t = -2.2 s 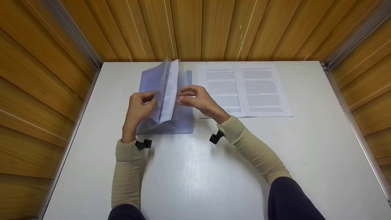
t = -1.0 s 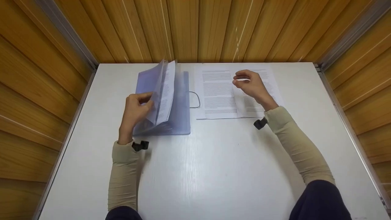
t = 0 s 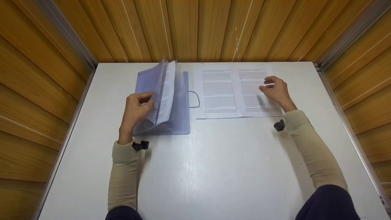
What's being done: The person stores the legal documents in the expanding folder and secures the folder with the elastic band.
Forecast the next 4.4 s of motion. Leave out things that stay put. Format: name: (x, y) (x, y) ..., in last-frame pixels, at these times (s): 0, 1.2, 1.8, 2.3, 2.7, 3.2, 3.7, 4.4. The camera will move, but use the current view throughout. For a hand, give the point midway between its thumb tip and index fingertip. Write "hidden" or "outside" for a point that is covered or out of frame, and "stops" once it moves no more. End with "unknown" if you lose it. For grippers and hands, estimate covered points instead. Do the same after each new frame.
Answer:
right hand: (266, 85) (278, 94) (279, 93) (281, 92) (284, 93) (284, 93) (284, 93) (281, 92)

